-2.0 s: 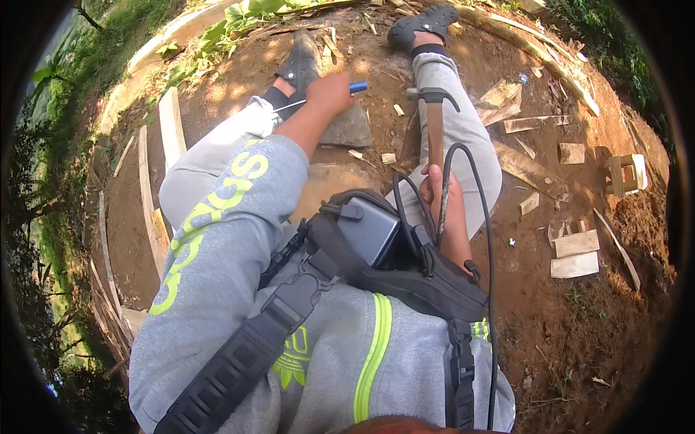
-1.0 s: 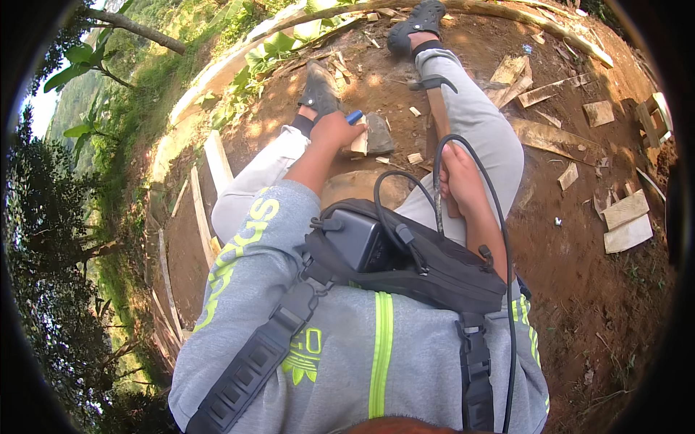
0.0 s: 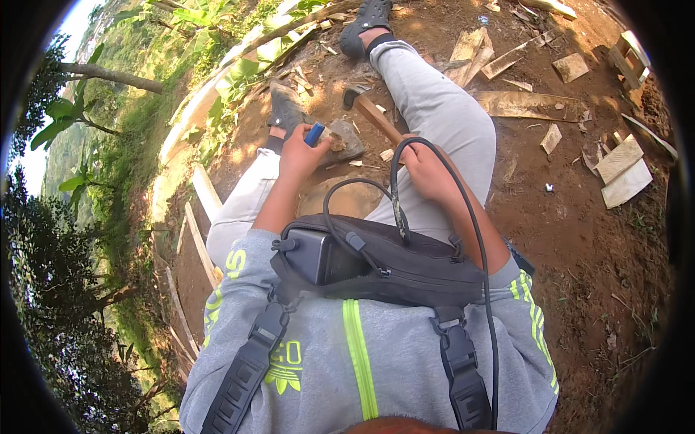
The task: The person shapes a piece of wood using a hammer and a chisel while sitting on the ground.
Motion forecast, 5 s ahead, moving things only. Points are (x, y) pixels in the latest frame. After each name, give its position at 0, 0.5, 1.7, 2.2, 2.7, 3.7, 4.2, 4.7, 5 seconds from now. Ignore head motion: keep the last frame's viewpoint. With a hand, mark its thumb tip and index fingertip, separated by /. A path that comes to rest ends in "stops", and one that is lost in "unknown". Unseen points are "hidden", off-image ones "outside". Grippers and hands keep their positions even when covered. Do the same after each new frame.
claw hammer with wooden handle: (382, 124) (478, 62) (383, 107) (388, 106) (384, 108) (384, 108) (381, 111) stops
blue-handled chisel: (305, 144) (297, 148) (282, 144) (303, 147) (302, 155) (278, 142) (288, 144) (298, 136) (294, 142)
small wooden block: (332, 140) (324, 143) (321, 145) hidden hidden (315, 135) (326, 155) (324, 150) (320, 151)
left hand: (332, 141)/(312, 133) (320, 150)/(309, 131) (301, 133)/(300, 126) (335, 128)/(323, 141) (331, 142)/(317, 136) (304, 124)/(292, 132) (314, 134)/(300, 150) (318, 130)/(304, 135) (317, 130)/(306, 134)
right hand: (403, 145)/(403, 149) (486, 89)/(481, 87) (394, 122)/(386, 127) (400, 123)/(391, 127) (397, 125)/(394, 131) (387, 131)/(390, 134) (383, 133)/(386, 136) (383, 134)/(385, 138) (380, 136)/(385, 141)

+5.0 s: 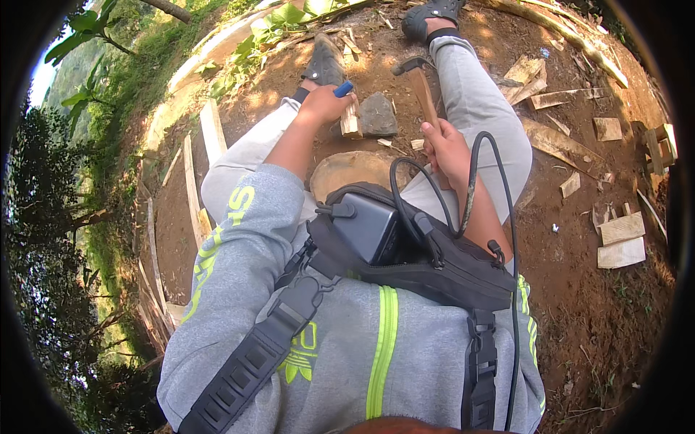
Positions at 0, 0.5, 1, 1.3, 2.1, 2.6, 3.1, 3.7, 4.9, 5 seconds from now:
claw hammer with wooden handle: (427, 102) (428, 102) (429, 102) (426, 101) (412, 112) (407, 120) (406, 120) (398, 129) (401, 121) (401, 122)
blue-handled chisel: (326, 101) (319, 112) (327, 117) (322, 114) (335, 117) (322, 96) (336, 84) (340, 119) (308, 130) (310, 141)
small wooden block: (351, 118) (349, 117) (358, 111) (356, 111) (372, 120) (356, 141) stops
left hand: (354, 96)/(339, 96) (350, 111)/(332, 105) (355, 126)/(348, 105) (351, 114)/(341, 105) (354, 122)/(363, 110) (351, 80)/(348, 87) (363, 65)/(348, 85) (371, 110)/(353, 124) (345, 130)/(329, 127) (345, 139)/(328, 137)
right hand: (424, 124)/(424, 131) (425, 125)/(426, 133) (425, 124)/(426, 132) (425, 124)/(424, 129) (419, 137)/(418, 140) (419, 145)/(423, 146) (418, 143)/(422, 145) stops

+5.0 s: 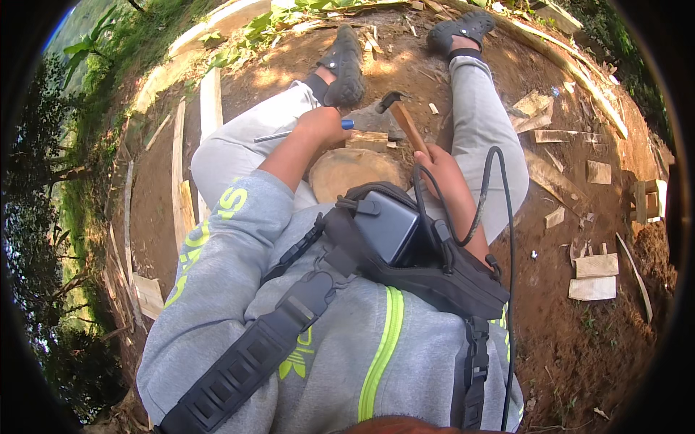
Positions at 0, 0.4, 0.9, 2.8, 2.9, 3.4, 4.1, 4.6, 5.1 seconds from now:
claw hammer with wooden handle: (410, 129) (408, 128) (413, 126) (424, 119) (422, 118) (425, 118) (423, 117) (413, 127) (409, 138)
blue-handled chisel: (315, 129) (332, 132) (347, 132) (337, 91) (342, 81) (374, 47) (376, 59) (379, 63) (373, 66)
small wooden block: (367, 140) (379, 141) (390, 141) (373, 106) (369, 113) stops
left hand: (350, 134)/(332, 129) (365, 146)/(339, 134) (377, 144)/(374, 122) (363, 93)/(373, 76) (370, 81)/(375, 70) (406, 13)/(391, 39) (404, 30)/(389, 49) (415, 39)/(389, 62) (403, 37)/(386, 62)
right hand: (418, 154)/(421, 155) (417, 153)/(420, 153) (417, 150)/(420, 153) (426, 142)/(422, 143) (425, 142)/(422, 144) (428, 142)/(424, 146) (426, 142)/(423, 147) (420, 150)/(423, 153) (420, 162)/(425, 162)

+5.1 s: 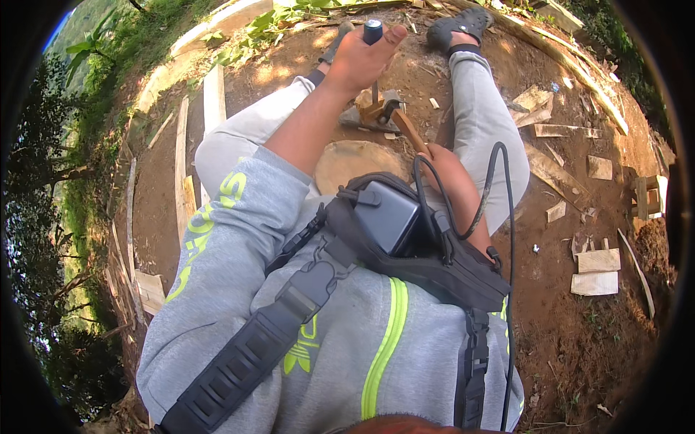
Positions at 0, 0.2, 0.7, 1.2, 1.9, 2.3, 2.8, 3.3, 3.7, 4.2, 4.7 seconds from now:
claw hammer with wooden handle: (409, 131) (419, 126) (411, 124) (410, 124) (411, 124) (460, 97) (520, 23) (499, 50) (479, 66) stops
blue-handled chisel: (374, 59) (370, 57) (369, 57) (369, 56) (375, 60) (383, 63) (387, 62) (390, 67) stops
left hand: (402, 31)/(386, 55) (396, 28)/(382, 51) (396, 26)/(382, 50) (394, 24)/(382, 49) (413, 36)/(393, 57) (427, 41)/(406, 56) (430, 40)/(414, 55) (438, 46)/(419, 58) (431, 42)/(422, 50) (440, 51)/(421, 61) (436, 48)/(431, 48)
right hand: (421, 154)/(426, 155) (426, 149)/(429, 151) (421, 145)/(424, 146) (419, 145)/(423, 147) (419, 145)/(423, 147) (465, 128)/(462, 136) (521, 79)/(520, 98) (507, 103)/(514, 119) (502, 103)/(511, 112) (503, 112)/(510, 123) (502, 111)/(515, 126)

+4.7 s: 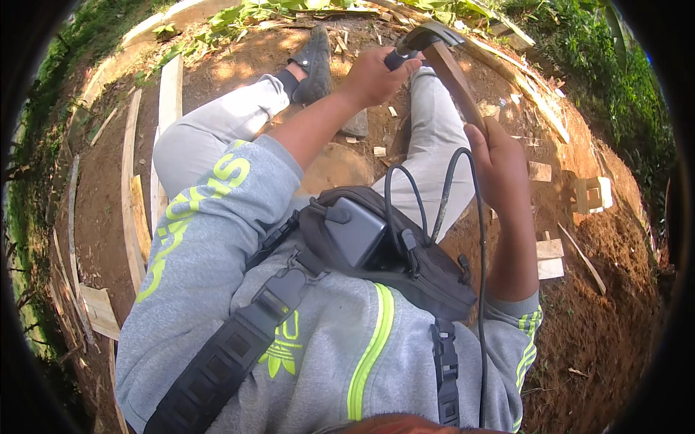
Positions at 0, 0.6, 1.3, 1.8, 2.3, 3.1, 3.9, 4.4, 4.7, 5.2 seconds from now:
claw hammer with wooden handle: (459, 90) (470, 84) (457, 86) (456, 88) (460, 87) (469, 71) (487, 80) (474, 81) (472, 88) (479, 82)
left hand: (421, 65)/(412, 64) (420, 67)/(416, 60) (418, 68)/(408, 67) (418, 71)/(402, 73) (421, 72)/(406, 72) (418, 69)/(404, 70) (417, 72)/(402, 74) stops
right hand: (476, 125)/(482, 137) (476, 126)/(477, 136) (471, 123)/(476, 134) (470, 122)/(471, 132) (470, 121)/(470, 129) (465, 112)/(466, 125) (470, 121)/(468, 134) stops

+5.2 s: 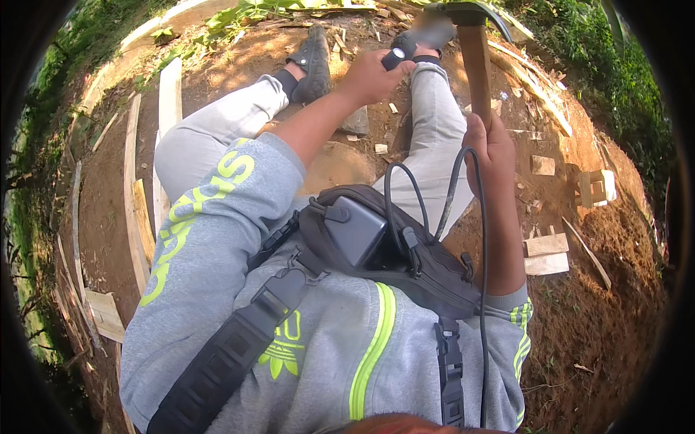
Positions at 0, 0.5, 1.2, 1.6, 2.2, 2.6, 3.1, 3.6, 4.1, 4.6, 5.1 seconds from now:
claw hammer with wooden handle: (478, 76) (474, 76) (471, 87) (463, 88) (352, 93) (354, 85) (363, 77) (356, 82) (363, 94) stops
blue-handled chisel: (375, 76) (374, 79) (374, 81) (369, 75) (343, 66) (320, 39) (344, 54) (349, 59) (381, 73) (373, 70) (373, 70)
left hand: (414, 68)/(397, 73) (415, 70)/(398, 72) (416, 74)/(396, 79) (409, 67)/(387, 76) (364, 46)/(342, 62) (328, 6)/(320, 27) (355, 25)/(331, 49) (364, 39)/(344, 58) (402, 58)/(386, 72) (395, 54)/(378, 70) (395, 53)/(379, 71)
right hand: (466, 117)/(465, 125) (473, 114)/(470, 126) (460, 123)/(461, 131) (440, 109)/(439, 121) (335, 126)/(353, 109) (346, 122)/(361, 111) (344, 118)/(359, 103) (339, 119)/(353, 104) (350, 123)/(364, 109) stops

